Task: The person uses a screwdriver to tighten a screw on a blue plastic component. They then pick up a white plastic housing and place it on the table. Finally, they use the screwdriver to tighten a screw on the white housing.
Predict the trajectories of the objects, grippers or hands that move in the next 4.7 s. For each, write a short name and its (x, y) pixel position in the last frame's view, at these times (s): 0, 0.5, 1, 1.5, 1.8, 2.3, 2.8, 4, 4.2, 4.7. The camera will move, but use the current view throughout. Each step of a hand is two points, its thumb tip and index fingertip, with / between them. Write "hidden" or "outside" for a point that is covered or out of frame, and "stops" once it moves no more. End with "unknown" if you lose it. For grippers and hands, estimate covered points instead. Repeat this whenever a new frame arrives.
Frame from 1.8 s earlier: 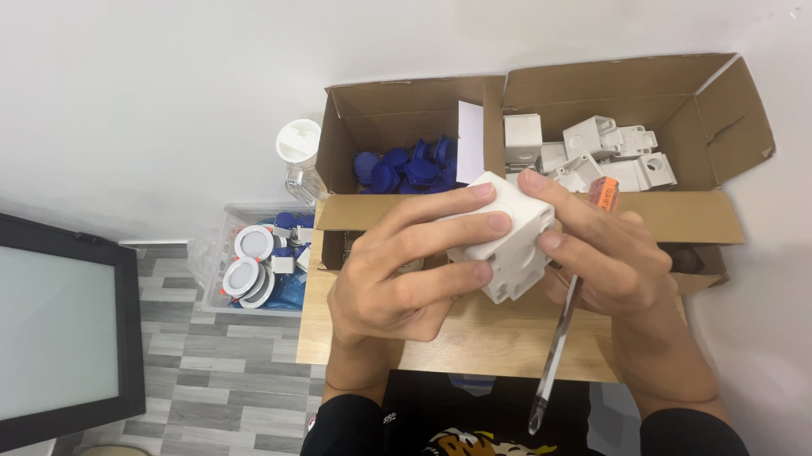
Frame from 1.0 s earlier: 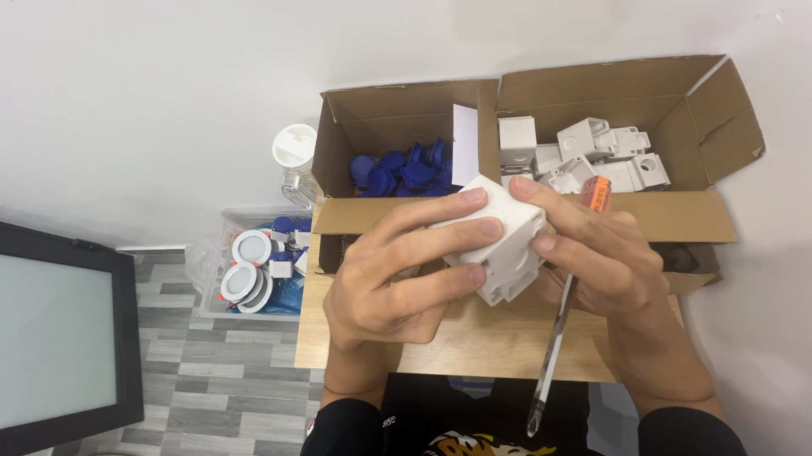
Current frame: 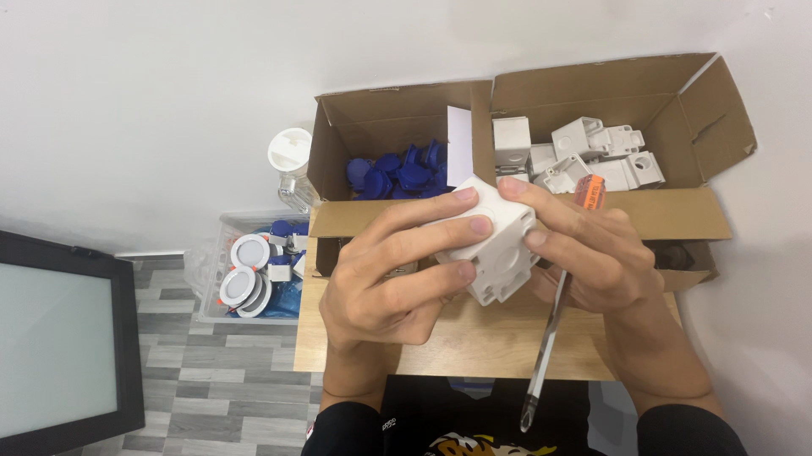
white plastic housing: (491, 241) (491, 242) (495, 245) (501, 244) (503, 249) (492, 221) (492, 246) (489, 280) stops
orange-handled screwdriver: (562, 286) (563, 285) (567, 287) (578, 292) (581, 294) (569, 307) (580, 315) (617, 340) stops
left hand: (448, 257)/(466, 269) (453, 257)/(464, 268) (447, 261)/(467, 270) (434, 275)/(478, 280) (435, 282)/(476, 291) (485, 256)/(447, 215) (501, 290)/(458, 267) (504, 298)/(471, 246) (496, 290)/(471, 247) (502, 294)/(469, 246)
right hand: (522, 250)/(544, 239) (526, 253)/(544, 238) (518, 264)/(543, 237) (526, 263)/(545, 239) (531, 274)/(547, 247) (501, 307)/(520, 256) (508, 286)/(543, 274) (541, 296)/(545, 295) (541, 292)/(550, 294) (539, 287)/(546, 294)

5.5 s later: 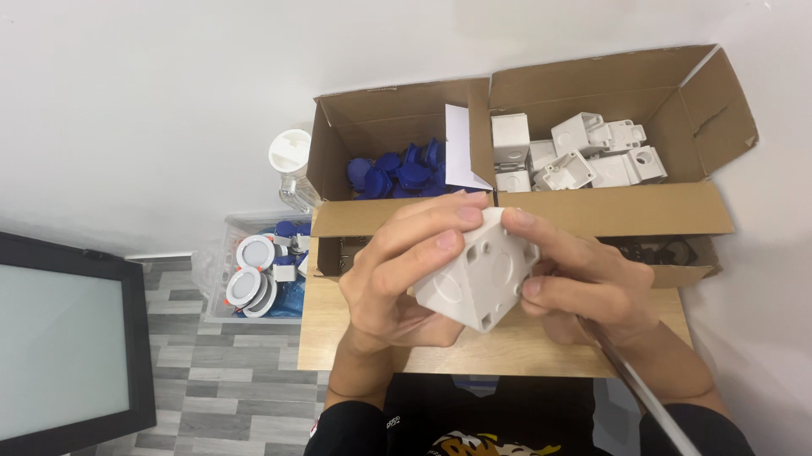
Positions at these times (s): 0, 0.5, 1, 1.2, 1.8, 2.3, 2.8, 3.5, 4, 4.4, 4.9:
white plastic housing: (477, 270) (476, 277) (475, 277) (473, 273) (469, 272) (467, 270) (463, 272) (458, 270) (407, 249) (403, 209) (470, 170)
orange-handled screwdriver: (599, 337) (600, 337) (598, 337) (597, 335) (593, 330) (591, 328) (590, 333) (588, 331) (559, 311) (538, 323) (524, 373)
left hand: (493, 292)/(454, 241) (488, 310)/(455, 248) (486, 307)/(453, 249) (494, 295)/(451, 246) (489, 306)/(449, 251) (495, 306)/(445, 253) (479, 318)/(447, 262) (473, 334)/(448, 267) (476, 314)/(424, 252) (521, 242)/(423, 187) (534, 193)/(507, 138)
right hand: (522, 281)/(543, 286) (521, 303)/(542, 299) (511, 298)/(546, 298) (506, 294)/(539, 293) (508, 293)/(539, 289) (509, 287)/(533, 283) (506, 292)/(525, 293) (501, 305)/(507, 281) (497, 268)/(483, 266) (482, 295)/(479, 281) (468, 371)/(462, 375)

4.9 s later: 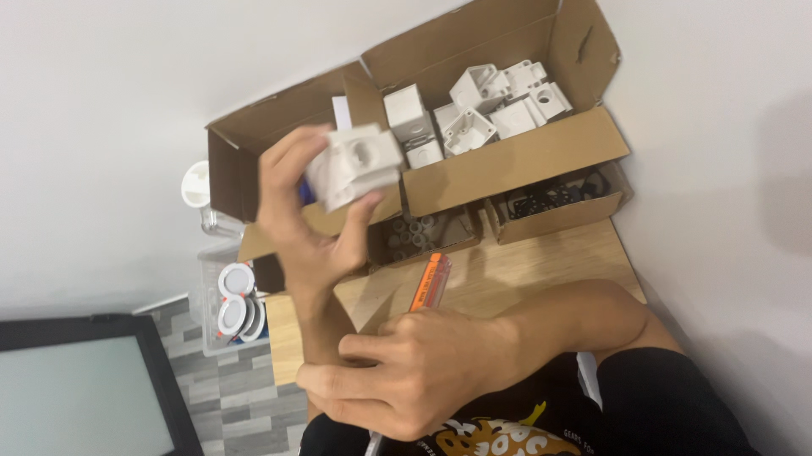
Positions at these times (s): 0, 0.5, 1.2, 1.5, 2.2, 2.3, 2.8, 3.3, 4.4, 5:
white plastic housing: (355, 166) (415, 137) (427, 144) (427, 144) (427, 144) (427, 144) (427, 144) (427, 144) (427, 144) hidden
orange-handled screwdriver: (401, 365) (417, 371) (414, 371) (432, 307) (522, 260) (530, 259) (523, 255) (504, 263) (520, 276) (520, 276)
white socket with blue cover: hidden hidden hidden hidden (314, 289) (314, 289) (321, 281) (252, 354) (412, 345) (412, 332)
left hand: (374, 187)/(322, 142) (428, 152)/(411, 108) (208, 294)/(191, 290) (185, 323)/(186, 311) (314, 288)/(289, 283) (317, 283)/(297, 285) (339, 284)/(317, 266) (240, 359)/(251, 339) (415, 359)/(417, 332) (423, 338)/(399, 328)
right hand: (332, 380)/(344, 381) (347, 387)/(352, 387) (359, 412)/(365, 375) (391, 355)/(393, 329) (488, 267)/(487, 266) (496, 263)/(495, 264) (487, 259)/(486, 262) (475, 263)/(477, 266) (427, 355)/(422, 316) (425, 345)/(421, 309)

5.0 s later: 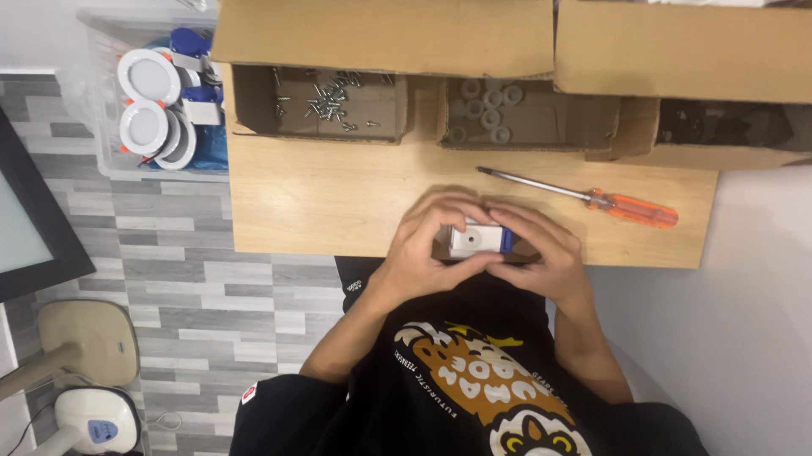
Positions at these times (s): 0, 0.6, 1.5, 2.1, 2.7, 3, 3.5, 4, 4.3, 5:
small white plastic cap nut: (471, 238) (470, 237) (471, 237) (452, 232) (423, 148) (464, 149) (493, 146) (501, 119) (506, 136) (506, 136)
left hand: (501, 254)/(470, 232) (496, 257)/(494, 233) (485, 246)/(498, 231) (471, 245)/(467, 230) (409, 161)/(448, 126) (492, 160)/(496, 132) (527, 160)/(536, 137) (509, 142)/(545, 147) (504, 156)/(542, 159) (502, 261)/(504, 239)
right hand: (473, 252)/(488, 210) (475, 255)/(492, 212) (474, 247)/(490, 205) (478, 247)/(494, 207) (480, 258)/(496, 216) (478, 259)/(496, 216) (479, 259)/(496, 217) (479, 258)/(497, 214) (479, 259)/(498, 215) (636, 225)/(657, 214)

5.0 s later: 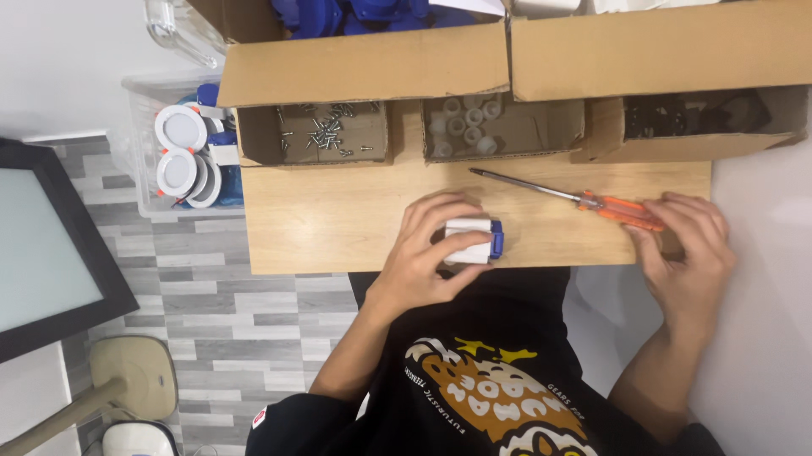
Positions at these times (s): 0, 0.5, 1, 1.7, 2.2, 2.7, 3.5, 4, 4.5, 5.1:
orange-handled screwdriver: (574, 198) (629, 227) (601, 233) (591, 246) (586, 243) (585, 245) (585, 247) (585, 240) (588, 244) (589, 246)
white socket with blue cover: (473, 241) (452, 205) stops
left hand: (492, 262)/(489, 239) (471, 226)/(463, 198) stops
right hand: (629, 220)/(648, 206) (722, 243)/(730, 232) (688, 242)/(692, 230) (657, 246)/(642, 247) (637, 261)/(644, 244) (655, 242)/(634, 225) (640, 238)/(634, 233) (628, 254)/(642, 232) (641, 264)/(655, 256) (639, 261)/(650, 247)

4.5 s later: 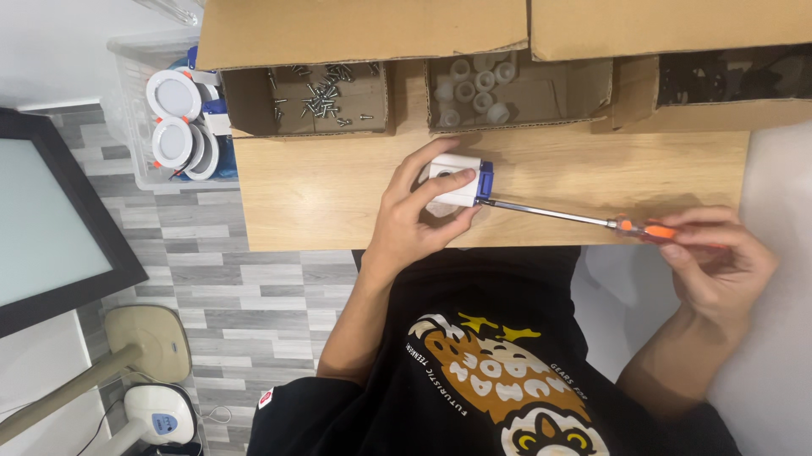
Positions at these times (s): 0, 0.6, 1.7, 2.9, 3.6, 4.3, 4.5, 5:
orange-handled screwdriver: (605, 223) (607, 225) (604, 230) (604, 225) (629, 236) (643, 232) stops
small metal screw: (482, 201) (483, 202) (484, 202) (481, 201) (510, 220) hidden hidden hidden
left hand: (480, 203)/(471, 176) (478, 202)/(472, 174) (478, 202)/(472, 176) (478, 201)/(472, 172) (496, 225)/(508, 219) (435, 182)/(428, 177) (497, 222)/(473, 156) (492, 210)/(476, 190)
right hand: (664, 246)/(680, 237) (662, 242)/(675, 227) (672, 228)/(665, 220) (656, 241)/(664, 230) (688, 263)/(710, 257) (713, 256)/(736, 239) (727, 250)/(741, 233) (747, 255)/(741, 234)

